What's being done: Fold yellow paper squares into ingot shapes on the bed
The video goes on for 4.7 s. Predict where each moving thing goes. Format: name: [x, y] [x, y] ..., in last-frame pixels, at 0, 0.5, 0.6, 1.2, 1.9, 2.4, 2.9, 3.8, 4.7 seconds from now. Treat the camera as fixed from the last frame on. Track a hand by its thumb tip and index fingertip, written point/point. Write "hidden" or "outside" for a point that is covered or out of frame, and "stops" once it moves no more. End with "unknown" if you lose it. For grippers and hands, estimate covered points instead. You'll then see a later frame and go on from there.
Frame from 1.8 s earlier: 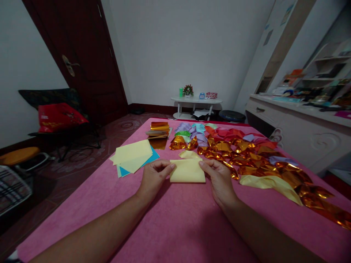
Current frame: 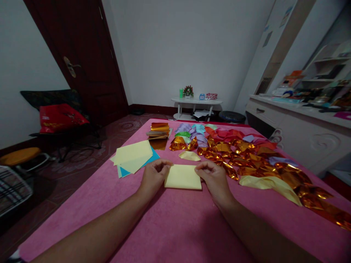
folded yellow paper sheet: [184, 177] [181, 182] [181, 182] [181, 183] [184, 184] [183, 185] [184, 184] [185, 184] [182, 177]
left hand: [171, 167]/[172, 166] [169, 170]/[174, 169] [169, 171]/[175, 169] [174, 172]/[175, 168] [187, 187]/[181, 176] [177, 193]/[180, 177] [193, 201]/[181, 178] [179, 193]/[177, 189] [172, 177]/[180, 176]
right hand: [196, 169]/[198, 170] [196, 177]/[192, 178] [196, 178]/[192, 178] [197, 178]/[189, 177] [197, 177]/[189, 176] [196, 178]/[189, 177] [196, 177]/[189, 176] [196, 178]/[190, 176] [191, 181]/[183, 178]

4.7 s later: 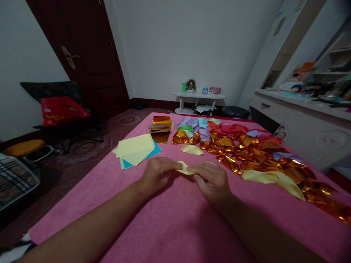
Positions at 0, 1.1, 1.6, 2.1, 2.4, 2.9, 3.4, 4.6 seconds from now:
folded yellow paper sheet: [185, 169] [185, 172] [190, 176] [189, 174] [191, 169] [191, 172] [190, 174] [183, 177]
left hand: [175, 170]/[183, 169] [175, 167]/[178, 167] [179, 175]/[185, 172] [173, 162]/[175, 163] [175, 166]/[179, 150] [182, 177]/[189, 168] [182, 178]/[186, 179] [185, 183]/[190, 180]
right hand: [194, 174]/[186, 171] [194, 177]/[186, 174] [198, 173]/[191, 172] [198, 173]/[193, 169] [199, 170]/[195, 167] [198, 171]/[193, 167] [196, 173]/[189, 173] [193, 176]/[187, 177]

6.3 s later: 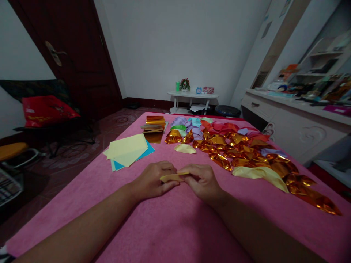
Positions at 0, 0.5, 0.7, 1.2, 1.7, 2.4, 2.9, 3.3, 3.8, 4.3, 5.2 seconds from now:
folded yellow paper sheet: [173, 178] [173, 178] [173, 178] [173, 178] [173, 178] [174, 178] [174, 178] [173, 177] [185, 161] [173, 177] [178, 162]
left hand: [177, 183]/[178, 180] [177, 184]/[179, 180] [177, 183]/[178, 180] [177, 183]/[179, 180] [177, 183]/[178, 179] [177, 183]/[178, 179] [177, 184]/[178, 180] [178, 183]/[178, 179] [165, 155]/[165, 154] [172, 161]/[174, 157] [167, 155]/[165, 152]
right hand: [184, 175]/[177, 176] [183, 176]/[177, 176] [183, 176]/[177, 177] [183, 176]/[177, 177] [184, 176]/[177, 177] [183, 175]/[177, 177] [183, 175]/[177, 177] [181, 176]/[177, 176] [193, 165]/[188, 160] [184, 178]/[173, 178] [185, 161]/[186, 165]

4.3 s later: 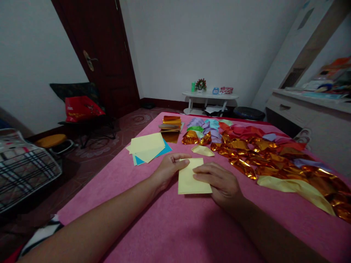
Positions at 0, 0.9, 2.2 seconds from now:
folded yellow paper sheet: [192, 178] [198, 163] [197, 173]
left hand: [192, 162]/[193, 158] [187, 156]/[184, 153] [189, 159]/[186, 166]
right hand: [204, 180]/[194, 178] [206, 163]/[206, 168] [211, 163]/[207, 163]

